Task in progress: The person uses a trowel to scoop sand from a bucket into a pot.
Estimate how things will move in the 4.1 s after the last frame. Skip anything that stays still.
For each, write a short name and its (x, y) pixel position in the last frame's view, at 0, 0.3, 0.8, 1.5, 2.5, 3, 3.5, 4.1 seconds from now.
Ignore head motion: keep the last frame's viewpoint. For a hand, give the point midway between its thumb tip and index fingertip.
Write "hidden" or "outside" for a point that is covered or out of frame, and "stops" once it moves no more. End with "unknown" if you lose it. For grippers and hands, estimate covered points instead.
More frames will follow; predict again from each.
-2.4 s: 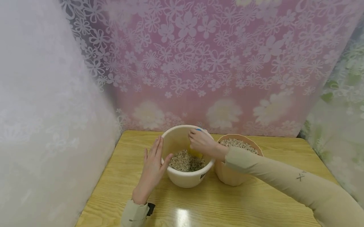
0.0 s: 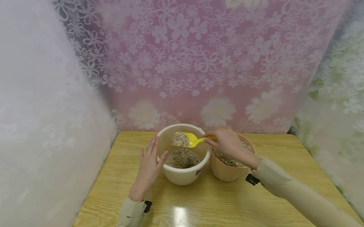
yellow trowel with orange handle: (192, 141) (211, 134) (239, 140) (242, 138) (248, 140) (251, 159) (240, 151) (239, 140)
right hand: (207, 139) (226, 135) (253, 140) (259, 140) (270, 143) (270, 160) (257, 155) (257, 143)

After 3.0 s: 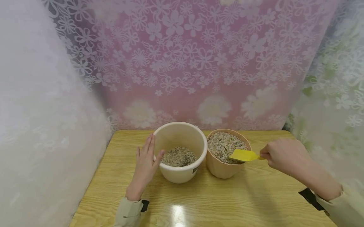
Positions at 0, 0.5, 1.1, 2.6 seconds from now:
yellow trowel with orange handle: (247, 156) (236, 149) (235, 137) (180, 155)
right hand: (265, 157) (252, 152) (252, 141) (194, 150)

